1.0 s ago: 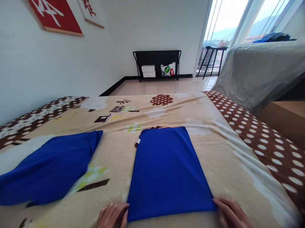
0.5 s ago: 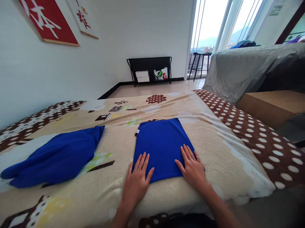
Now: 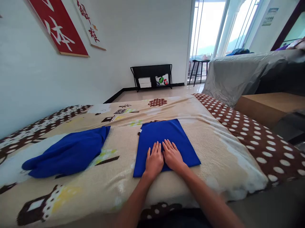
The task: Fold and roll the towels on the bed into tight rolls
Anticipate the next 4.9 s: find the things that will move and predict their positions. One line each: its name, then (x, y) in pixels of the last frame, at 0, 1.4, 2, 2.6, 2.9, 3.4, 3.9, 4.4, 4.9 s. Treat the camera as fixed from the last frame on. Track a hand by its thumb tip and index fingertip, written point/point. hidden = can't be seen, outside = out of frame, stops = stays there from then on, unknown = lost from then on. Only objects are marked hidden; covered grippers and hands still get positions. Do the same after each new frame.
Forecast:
blue towel: (164, 143) (163, 148) (164, 147) (164, 145) (164, 144) (163, 146) (163, 147) (163, 153) (164, 153)
left hand: (161, 152)/(161, 143) (149, 127)/(146, 124) (153, 127)/(150, 124) (160, 133)/(161, 128) (162, 146)/(164, 138) (140, 184)/(147, 171) (133, 177)/(140, 171) (128, 188)/(136, 185) (131, 180)/(133, 177)
right hand: (163, 150)/(162, 142) (169, 124)/(171, 120) (169, 124)/(171, 120) (163, 131)/(162, 127) (165, 144)/(163, 138) (195, 171)/(185, 164) (199, 164)/(192, 161) (207, 172)/(199, 171) (201, 164)/(197, 163)

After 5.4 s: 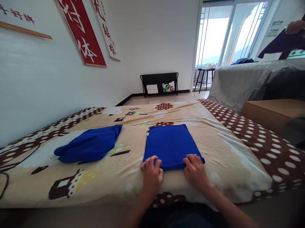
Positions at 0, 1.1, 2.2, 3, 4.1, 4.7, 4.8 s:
left hand: (156, 168)/(161, 164) (139, 174)/(141, 175) (158, 172)/(161, 166) (137, 175)/(143, 172) (154, 175)/(158, 165) (158, 170)/(159, 159) (169, 167)/(172, 157)
right hand: (189, 165)/(183, 163) (206, 168)/(203, 167) (190, 169)/(182, 164) (209, 168)/(203, 165) (195, 167)/(190, 160) (191, 164)/(185, 157) (177, 165)/(171, 159)

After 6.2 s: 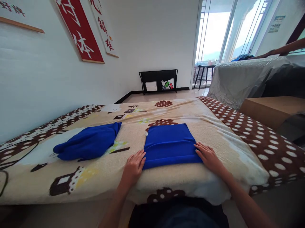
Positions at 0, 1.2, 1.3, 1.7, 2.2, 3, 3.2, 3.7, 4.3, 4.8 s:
left hand: (144, 160)/(147, 153) (141, 166)/(145, 161) (140, 167)/(145, 162) (147, 165)/(153, 157) (154, 163)/(155, 155) (169, 156)/(169, 149) (152, 155)/(152, 149) (146, 169)/(154, 160) (145, 164)/(151, 161) (161, 162)/(163, 153)
right hand: (197, 152)/(193, 146) (203, 157)/(199, 154) (203, 158)/(199, 155) (200, 156)/(194, 151) (190, 159)/(187, 150) (176, 154)/(174, 148) (191, 148)/(190, 143) (199, 161)/(192, 155) (197, 155)/(191, 154) (185, 160)/(182, 150)

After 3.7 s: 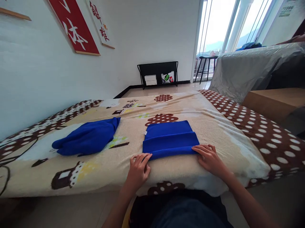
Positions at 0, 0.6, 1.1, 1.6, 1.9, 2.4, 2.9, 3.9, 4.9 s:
left hand: (146, 164)/(153, 155) (144, 159)/(150, 156) (160, 157)/(162, 148) (166, 154)/(167, 146) (147, 155)/(149, 148) (144, 153)/(147, 147) (153, 150)/(155, 145) (149, 133)/(148, 131) (146, 128)/(146, 128)
right hand: (199, 155)/(192, 150) (197, 150)/(191, 149) (184, 155)/(182, 145) (176, 153)/(175, 144) (191, 148)/(190, 143) (188, 145)/(188, 141) (187, 143)/(185, 139) (185, 125)/(187, 127) (187, 123)/(187, 124)

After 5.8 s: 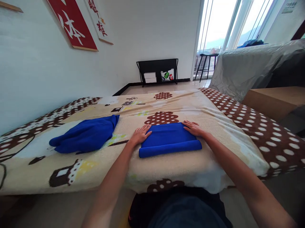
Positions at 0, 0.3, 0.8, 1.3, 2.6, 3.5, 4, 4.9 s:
left hand: (151, 132)/(152, 126) (142, 134)/(145, 129) (144, 155)/(151, 148) (141, 154)/(144, 148) (151, 153)/(155, 147) (163, 155)/(168, 147) (167, 152)/(171, 144) (151, 143)/(151, 138)
right hand: (183, 128)/(181, 123) (196, 127)/(193, 122) (197, 148)/(189, 144) (198, 146)/(191, 137) (190, 144)/(188, 143) (180, 153)/(173, 146) (171, 150)/(169, 148) (184, 137)/(184, 132)

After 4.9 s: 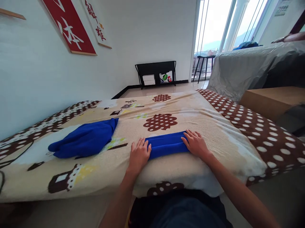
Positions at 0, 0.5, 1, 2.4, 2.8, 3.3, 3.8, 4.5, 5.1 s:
blue towel: (167, 145) (167, 144) (166, 140) (165, 135) (167, 129) (174, 121) (176, 131) (213, 123) (238, 108)
left hand: (150, 145)/(150, 141) (145, 157)/(150, 149) (163, 146)/(166, 137) (159, 140)/(160, 132) (153, 141)/(153, 135) (179, 153)/(174, 144) (182, 161)/(178, 152) (212, 156)/(204, 143) (171, 158)/(174, 149)
right hand: (183, 139)/(183, 134) (191, 148)/(184, 144) (172, 146)/(168, 136) (173, 138)/(172, 131) (182, 124)/(179, 121) (164, 109)/(157, 106) (168, 117)/(162, 113) (219, 101)/(206, 101) (247, 93)/(235, 91)

